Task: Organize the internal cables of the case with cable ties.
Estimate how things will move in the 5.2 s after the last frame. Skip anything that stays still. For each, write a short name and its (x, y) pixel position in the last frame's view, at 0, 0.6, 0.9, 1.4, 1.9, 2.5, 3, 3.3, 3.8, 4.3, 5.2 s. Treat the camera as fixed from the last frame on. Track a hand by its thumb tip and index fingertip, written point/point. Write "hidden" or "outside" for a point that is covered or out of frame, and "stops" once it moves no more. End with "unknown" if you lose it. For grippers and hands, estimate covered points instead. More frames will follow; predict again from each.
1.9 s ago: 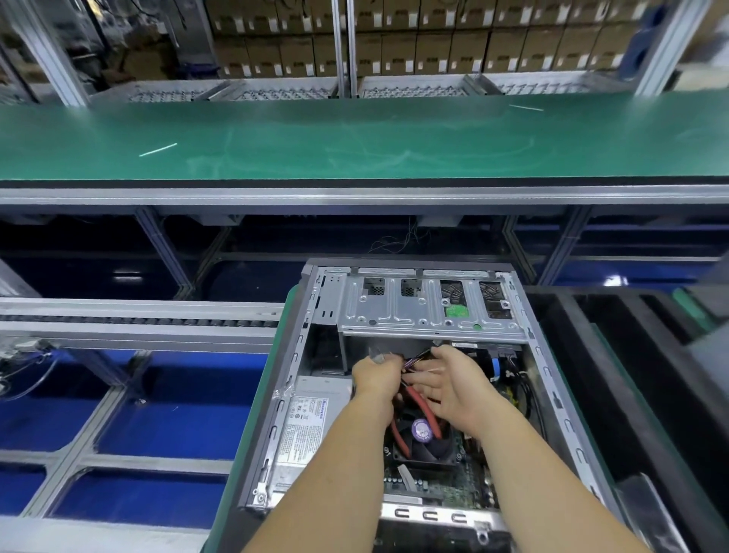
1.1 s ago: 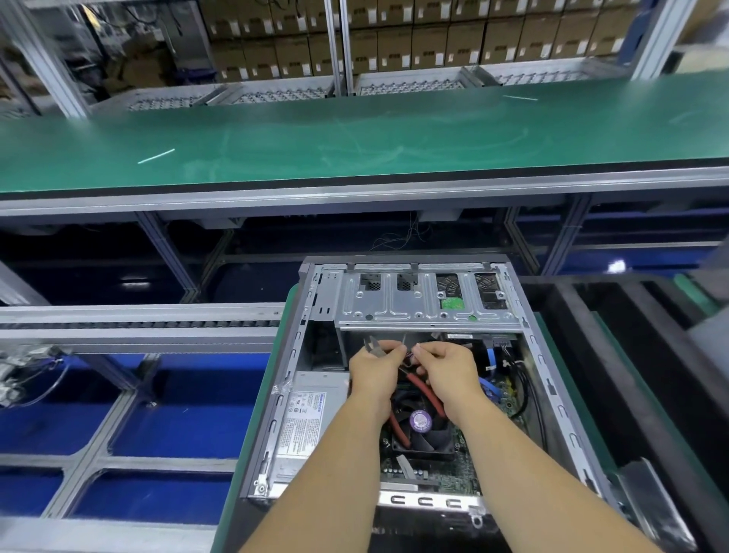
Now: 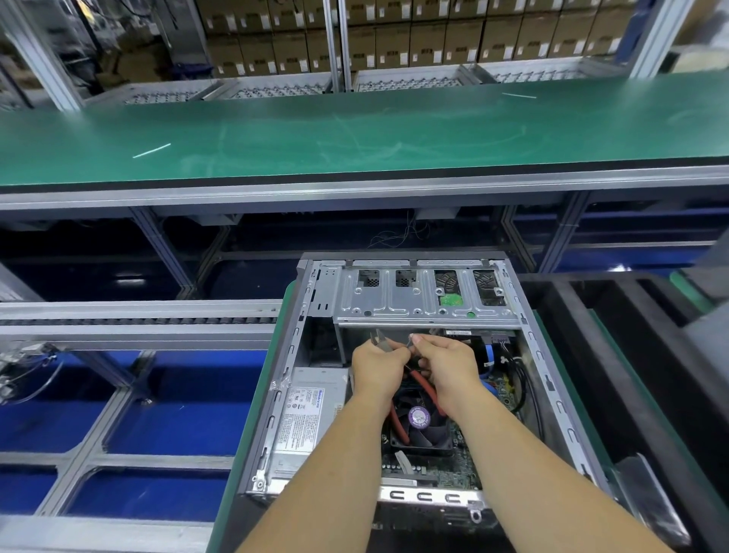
white cable tie: (408, 344) (407, 344) (407, 344) (408, 345) (408, 345) hidden hidden hidden hidden hidden (377, 339)
left hand: (408, 354)/(408, 354) (407, 355)/(406, 353) (407, 355)/(406, 351) (408, 355)/(406, 353) (405, 356)/(406, 353) (405, 352)/(408, 352) (414, 350)/(419, 344) (418, 351)/(415, 344) (418, 347)/(419, 342) (405, 349)/(402, 348) (402, 343)/(401, 351)
right hand: (411, 339)/(408, 340) (410, 345)/(408, 343) (412, 345)/(410, 343) (411, 343)/(409, 342) (408, 348)/(409, 344) (412, 346)/(404, 347) (422, 340)/(411, 341) (426, 339)/(415, 343) (427, 342)/(416, 343) (426, 338)/(416, 340) (417, 337)/(410, 340)

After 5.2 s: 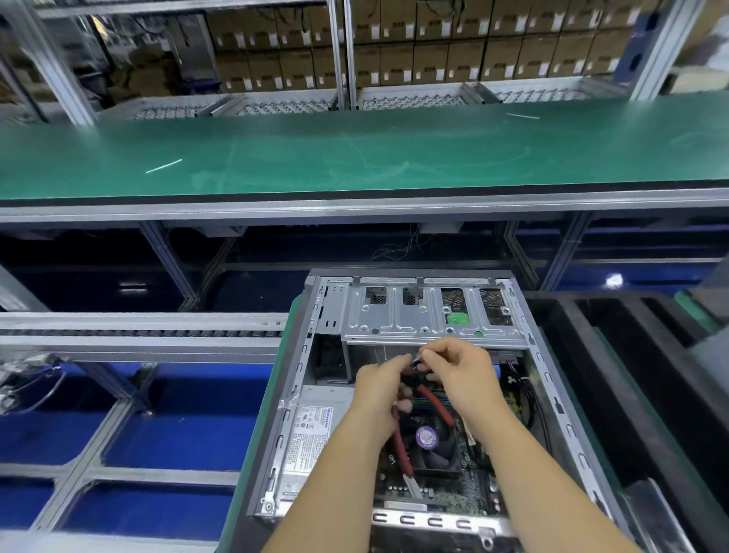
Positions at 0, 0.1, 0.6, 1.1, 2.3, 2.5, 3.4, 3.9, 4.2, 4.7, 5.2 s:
red-handled cutting pliers: (408, 401) (407, 403) (414, 417) (432, 387) (433, 414) (435, 419) (431, 410) (431, 413) (434, 413) (435, 399) (434, 393)
white cable tie: (384, 358) (382, 361) hidden hidden (397, 380) (398, 379) (402, 375) (405, 374) (403, 357) (425, 358) (426, 375)
left hand: (409, 362)/(408, 370) (408, 375)/(416, 379) (409, 389)/(429, 379) (388, 354)/(423, 377) (396, 392)/(405, 397) (400, 391)/(406, 394) (400, 387)/(405, 390) (401, 383)/(403, 386) (398, 372)/(402, 379) (418, 372)/(424, 386) (416, 391)/(423, 408)
right hand: (425, 356)/(418, 359) (423, 357)/(417, 361) (426, 394)/(424, 393) (434, 396)/(421, 396) (430, 403)/(443, 426) (432, 407)/(445, 428) (424, 387)/(435, 412) (424, 390)/(431, 416) (429, 390)/(436, 416) (431, 371)/(420, 396) (433, 406)/(434, 402)

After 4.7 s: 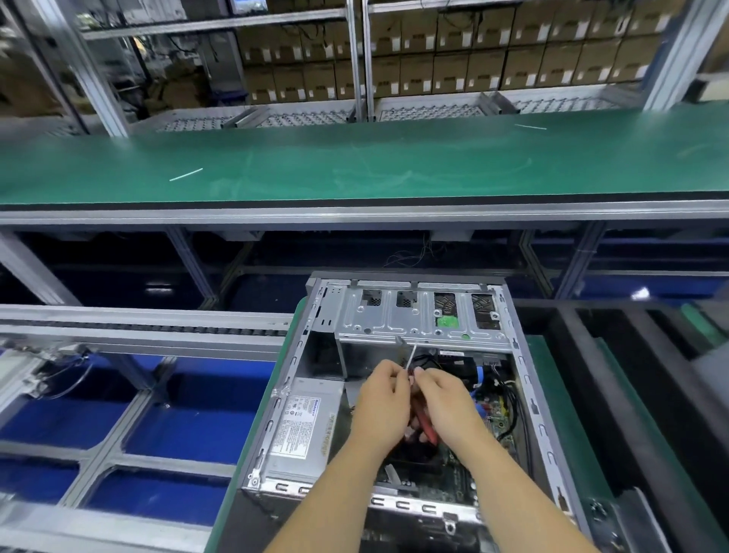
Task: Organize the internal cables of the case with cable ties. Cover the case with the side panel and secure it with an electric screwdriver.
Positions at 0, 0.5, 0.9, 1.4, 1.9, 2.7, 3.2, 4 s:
red-handled cutting pliers: (418, 397) (399, 407) outside outside outside stops
white cable tie: (410, 357) (372, 470) outside outside hidden hidden hidden hidden
left hand: (403, 370)/(408, 383) (391, 384)/(396, 400) outside outside outside (453, 404)/(447, 422) (142, 476)/(148, 472) unknown
right hand: (416, 370)/(405, 393) (404, 398)/(404, 394) outside outside outside (478, 431)/(471, 437) (194, 469)/(192, 437) outside

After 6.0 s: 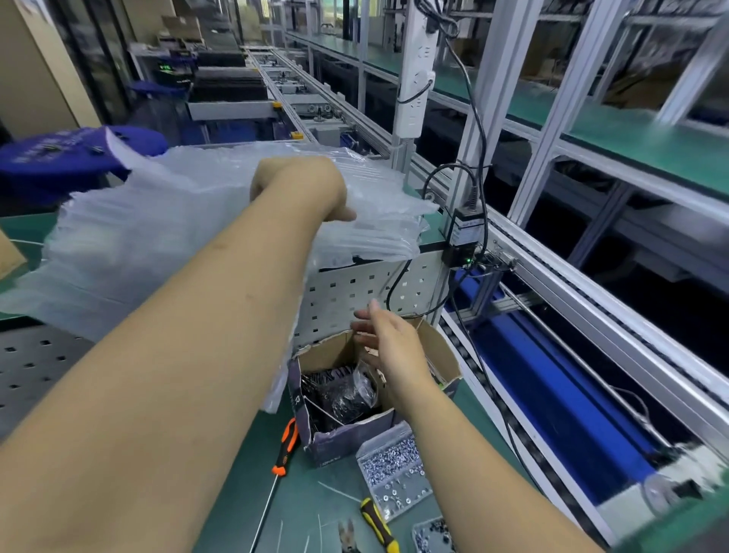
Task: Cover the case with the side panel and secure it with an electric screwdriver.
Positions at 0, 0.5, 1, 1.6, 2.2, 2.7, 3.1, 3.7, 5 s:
translucent plastic bag: (228, 217) outside hidden outside outside outside outside outside outside

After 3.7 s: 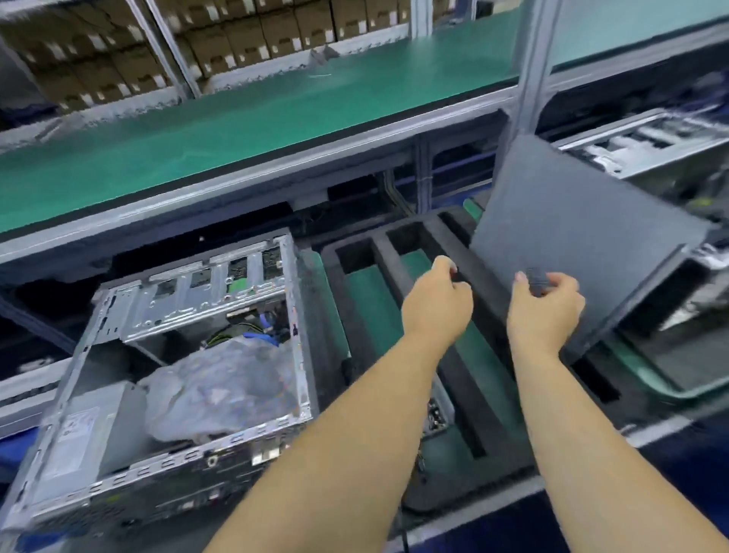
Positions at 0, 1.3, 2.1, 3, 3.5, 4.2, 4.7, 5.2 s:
dark gray side panel: (575, 234) (207, 269) (92, 316) (171, 375) (159, 381) (127, 371) (168, 367) (177, 363)
left hand: (454, 286)/(457, 275) (77, 269)/(98, 265) (92, 354)/(71, 339) (171, 406)/(171, 373) (153, 405)/(160, 368) (133, 376)/(138, 339) (168, 393)/(174, 354) (178, 385)/(184, 350)
right hand: (522, 274)/(543, 279) (266, 297)/(231, 282) (142, 392)/(116, 321) (166, 524)/(176, 407) (146, 517)/(162, 421) (118, 455)/(116, 434) (188, 486)/(171, 445) (185, 486)/(177, 440)

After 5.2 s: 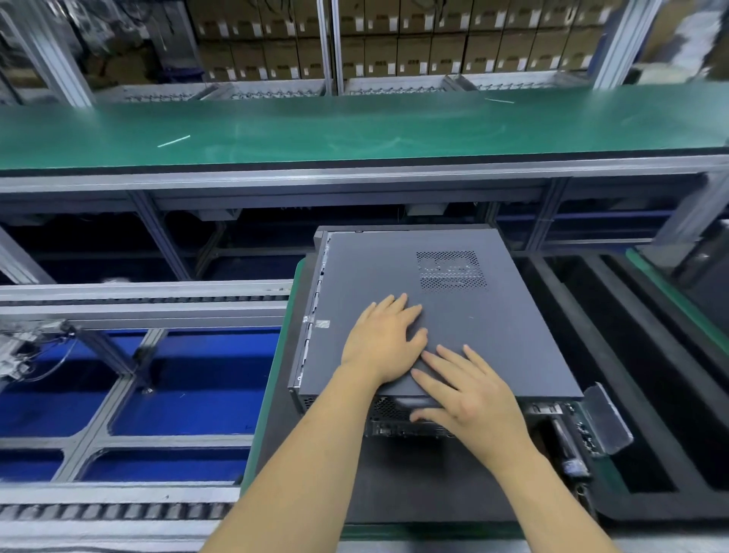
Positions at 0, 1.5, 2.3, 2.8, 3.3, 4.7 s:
dark gray side panel: (427, 308) (414, 306) (412, 309) (414, 304) (415, 310) (423, 302)
left hand: (422, 326)/(419, 300) (400, 311)/(391, 283) (440, 342)/(411, 292) (415, 398)/(453, 345) (453, 420)/(454, 357) (354, 291)/(333, 298)
right hand: (416, 412)/(424, 371) (447, 293)/(460, 272) (441, 299)/(455, 271) (443, 300)/(452, 276) (441, 309)/(449, 280) (484, 302)/(489, 311)

